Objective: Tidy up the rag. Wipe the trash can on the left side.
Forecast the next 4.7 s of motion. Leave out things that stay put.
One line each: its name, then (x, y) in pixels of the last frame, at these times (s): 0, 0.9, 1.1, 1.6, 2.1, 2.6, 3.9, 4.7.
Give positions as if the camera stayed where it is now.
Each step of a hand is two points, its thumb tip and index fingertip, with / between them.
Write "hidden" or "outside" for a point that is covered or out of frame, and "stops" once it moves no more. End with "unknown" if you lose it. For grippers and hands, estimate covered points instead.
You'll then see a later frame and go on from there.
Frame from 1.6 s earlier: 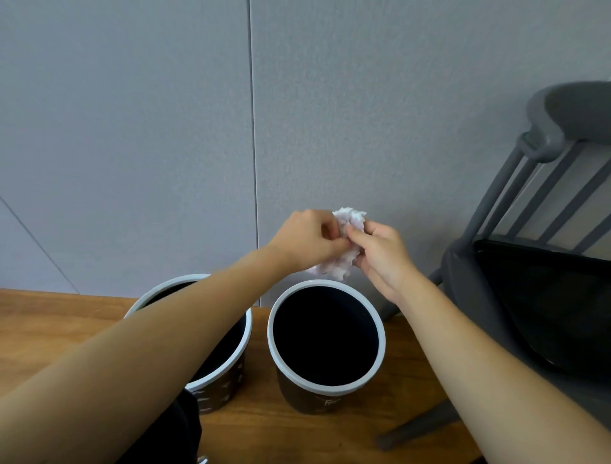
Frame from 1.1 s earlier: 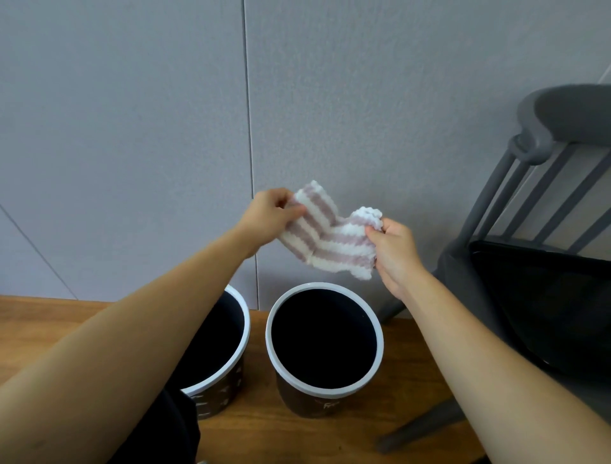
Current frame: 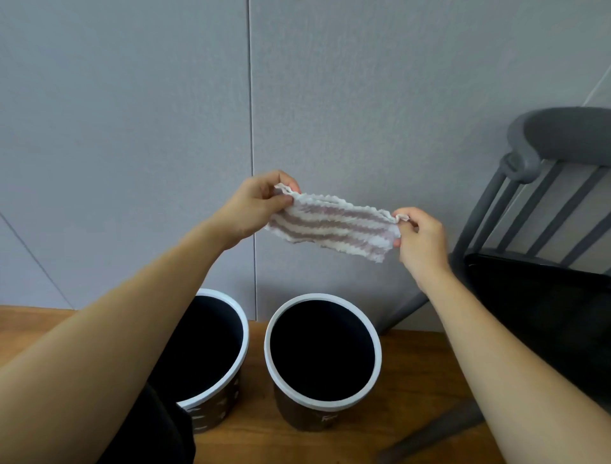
pink and white striped rag: (334, 226) (328, 237) (324, 235) (329, 236) (317, 240) (301, 264) (279, 285) (270, 324)
left hand: (288, 198)/(296, 197) (331, 210)/(325, 205) (324, 202)/(316, 201) (313, 217)/(299, 207) (305, 245)/(313, 213) (287, 266)/(293, 236) (267, 260)/(268, 268) (205, 356)/(208, 358)
right hand: (405, 218)/(389, 221) (325, 201)/(342, 204) (336, 202)/(326, 217) (353, 226)/(349, 219) (326, 246)/(338, 213) (322, 245)/(298, 246) (269, 277)/(282, 249) (268, 314)/(274, 288)

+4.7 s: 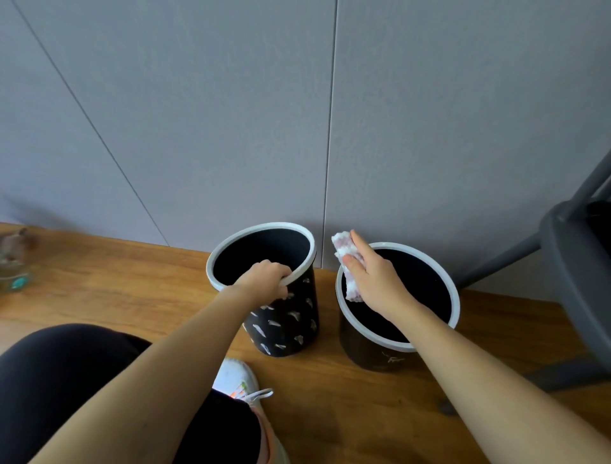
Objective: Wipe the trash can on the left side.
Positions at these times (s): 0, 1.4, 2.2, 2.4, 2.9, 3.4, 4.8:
pink and white striped rag: (347, 262) (360, 288) (342, 264) (342, 269) (336, 263) (331, 272) (325, 302)
black trash can with white smears and deer print: (269, 290) (327, 297) (321, 299) (322, 302) (320, 298) stops
left hand: (284, 287)/(286, 289) (315, 252)/(334, 245) (312, 255)/(326, 239) (311, 260)/(324, 246) (307, 255)/(325, 240) (310, 252)/(330, 237) (309, 254)/(331, 237)
right hand: (347, 252)/(352, 228) (355, 286)/(362, 270) (339, 268)/(340, 255) (340, 273)/(340, 262) (335, 268)/(334, 256) (335, 279)/(329, 270) (325, 310)/(322, 302)

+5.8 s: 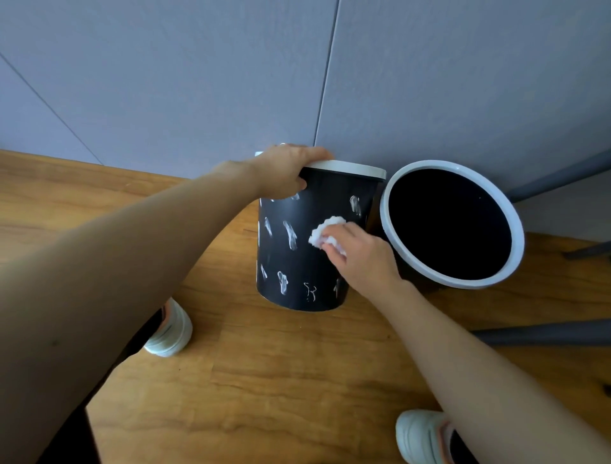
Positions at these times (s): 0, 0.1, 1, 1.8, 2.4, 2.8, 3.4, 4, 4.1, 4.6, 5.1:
pink and white striped rag: (327, 234) (321, 249) (317, 243) (310, 268) (308, 276) (314, 222) (305, 246) (315, 225) (313, 223) (323, 190) (329, 193)
left hand: (300, 180)/(328, 158) (310, 186)/(327, 159) (308, 185)/(324, 162) (307, 181)/(323, 157) (306, 182)/(323, 157) (304, 180)/(321, 157) (306, 182)/(322, 159) (296, 177)/(314, 156) (293, 173)/(312, 154) (295, 179)/(320, 157) (307, 180)/(315, 160)
right hand: (327, 243)/(325, 237) (319, 262)/(317, 253) (317, 252)/(320, 240) (309, 275)/(316, 263) (311, 281)/(317, 273) (318, 223)/(324, 214) (312, 246)/(318, 241) (317, 223)/(326, 218) (315, 219)/(325, 214) (326, 183)/(338, 184) (332, 186)/(343, 187)

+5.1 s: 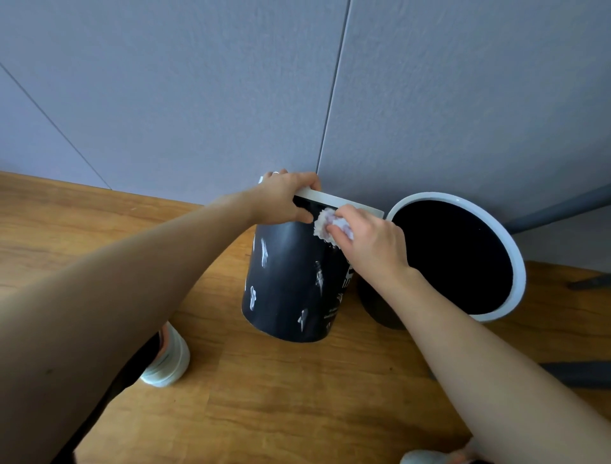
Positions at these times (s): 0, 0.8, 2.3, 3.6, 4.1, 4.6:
pink and white striped rag: (330, 226) (332, 220) (312, 284) (319, 270) (311, 296) (307, 316)
left hand: (309, 213)/(317, 193) (301, 209)/(319, 188) (293, 206)/(314, 185) stops
right hand: (334, 220)/(344, 220) (334, 215)/(345, 214) (317, 289)/(319, 281) (316, 274)/(328, 266) (309, 302)/(319, 292) (306, 320)/(314, 310)

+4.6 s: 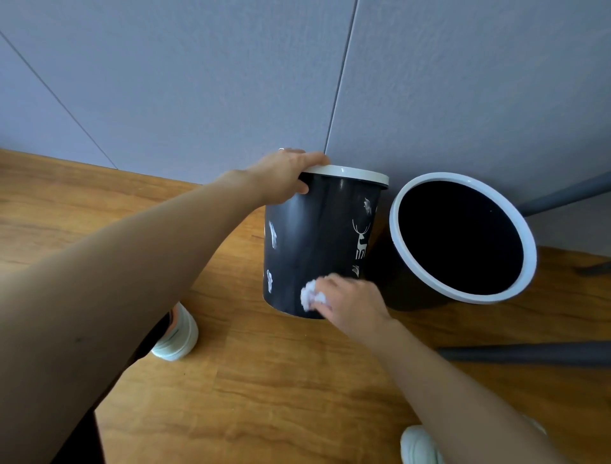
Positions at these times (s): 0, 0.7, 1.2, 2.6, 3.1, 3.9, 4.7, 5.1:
pink and white striped rag: (313, 295) (323, 284) (327, 281) (313, 301) (310, 301) (305, 301) (325, 218) (329, 229)
left hand: (303, 186)/(325, 162) (314, 197)/(334, 162) (301, 194)/(327, 163) stops
right hand: (312, 298)/(321, 288) (325, 290)/(326, 278) (324, 289)/(328, 273) (318, 303)/(317, 295) (319, 308)/(318, 301) (316, 311)/(312, 306) (329, 221)/(329, 209) (332, 232)/(333, 222)

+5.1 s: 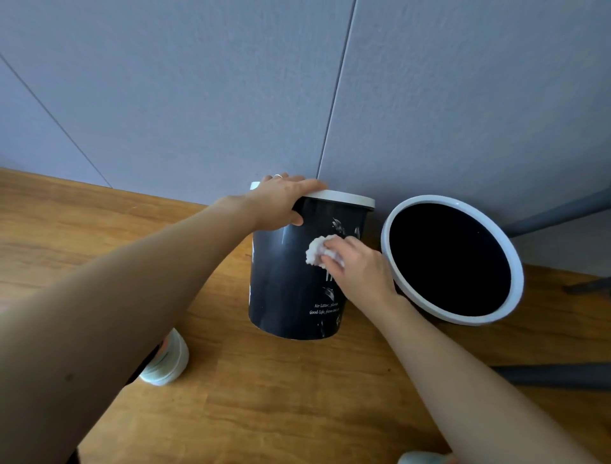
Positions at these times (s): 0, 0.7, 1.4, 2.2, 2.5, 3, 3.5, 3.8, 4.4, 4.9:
pink and white striped rag: (322, 251) (329, 238) (325, 225) (316, 241) (314, 291) (307, 316) (307, 310) (312, 293) (319, 285) (316, 297)
left hand: (299, 217)/(323, 185) (287, 209)/(311, 190) (299, 222)/(329, 189) (298, 222)/(324, 187) (297, 221)/(323, 186) (297, 220)/(321, 184) (296, 220)/(321, 184) (295, 221)/(318, 184) stops
right hand: (325, 254)/(326, 244) (332, 241)/(331, 231) (325, 228)/(328, 218) (316, 247)/(320, 234) (322, 291)/(322, 285) (315, 322)/(315, 316) (306, 321)/(313, 311) (307, 299)/(315, 288) (318, 288)/(324, 277) (315, 299)/(321, 290)

